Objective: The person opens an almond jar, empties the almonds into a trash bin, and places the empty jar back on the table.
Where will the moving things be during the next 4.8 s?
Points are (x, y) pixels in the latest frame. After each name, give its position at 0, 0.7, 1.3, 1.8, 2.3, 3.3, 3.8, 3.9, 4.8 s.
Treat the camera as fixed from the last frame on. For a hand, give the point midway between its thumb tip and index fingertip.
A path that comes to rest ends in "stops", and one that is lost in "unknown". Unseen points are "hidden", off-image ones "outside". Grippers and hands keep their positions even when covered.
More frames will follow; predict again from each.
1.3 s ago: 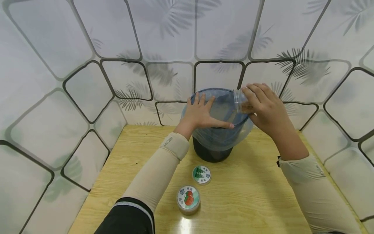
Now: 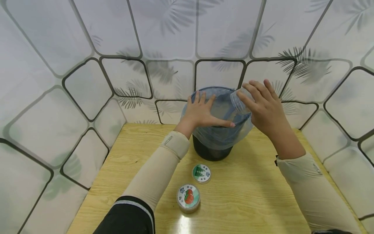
clear plastic jar: (242, 100) (246, 98) (254, 97) (261, 97) (266, 103) (271, 116) (275, 123) (276, 125) (270, 147)
right hand: (246, 96) (253, 92) (257, 94) (265, 96) (268, 101) (270, 112) (276, 119) (276, 121) (270, 144)

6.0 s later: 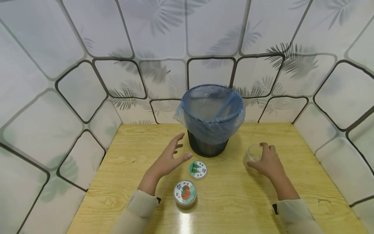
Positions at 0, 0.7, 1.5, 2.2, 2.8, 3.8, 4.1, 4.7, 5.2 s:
clear plastic jar: (186, 198) (186, 198) (187, 197) (188, 197) (188, 197) (189, 197) (189, 197) (190, 195) (196, 194)
jar lid with red fruit label: (185, 192) (185, 192) (186, 192) (186, 192) (187, 192) (188, 192) (188, 192) (189, 190) (192, 189)
left hand: (188, 143) (193, 167) (193, 187) (193, 193) (194, 194) (194, 192) (194, 192) (196, 189) (199, 188)
right hand: (253, 153) (253, 154) (252, 151) (227, 163) (217, 173) (205, 181) (202, 184) (198, 187) (194, 189)

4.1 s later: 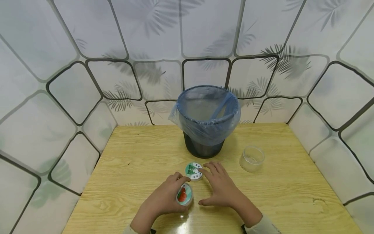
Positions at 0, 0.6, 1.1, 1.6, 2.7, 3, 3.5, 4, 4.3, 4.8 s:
clear plastic jar: (185, 199) (187, 197) (192, 195) (195, 194) (200, 191) (201, 189) stops
jar lid with red fruit label: (184, 194) (185, 192) (188, 191) (190, 189) (193, 187) stops
left hand: (190, 194) (192, 190) (195, 190) (198, 187) stops
right hand: (198, 185) (194, 189) (191, 191) (189, 190) (189, 188) (189, 188) (191, 190) stops

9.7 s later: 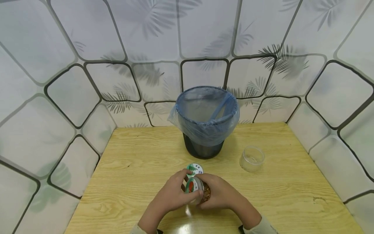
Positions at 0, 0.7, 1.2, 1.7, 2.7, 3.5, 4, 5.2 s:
jar lid with red fruit label: (193, 187) (192, 188) (192, 189) (191, 189) (190, 188) (189, 190) (187, 191) (180, 190)
left hand: (198, 182) (196, 181) (196, 180) (203, 187) (201, 188) (198, 190) (196, 190) (186, 190)
right hand: (193, 194) (192, 195) (192, 194) (193, 191) (195, 191) (195, 189) (199, 187) (199, 188)

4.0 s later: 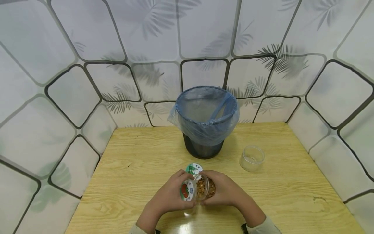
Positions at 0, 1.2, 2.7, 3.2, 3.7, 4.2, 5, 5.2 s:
jar lid with red fruit label: (187, 190) (180, 190) (179, 191) stops
left hand: (196, 190) (186, 190) (185, 192) (187, 180) (186, 174) (185, 169) (185, 161) (185, 158)

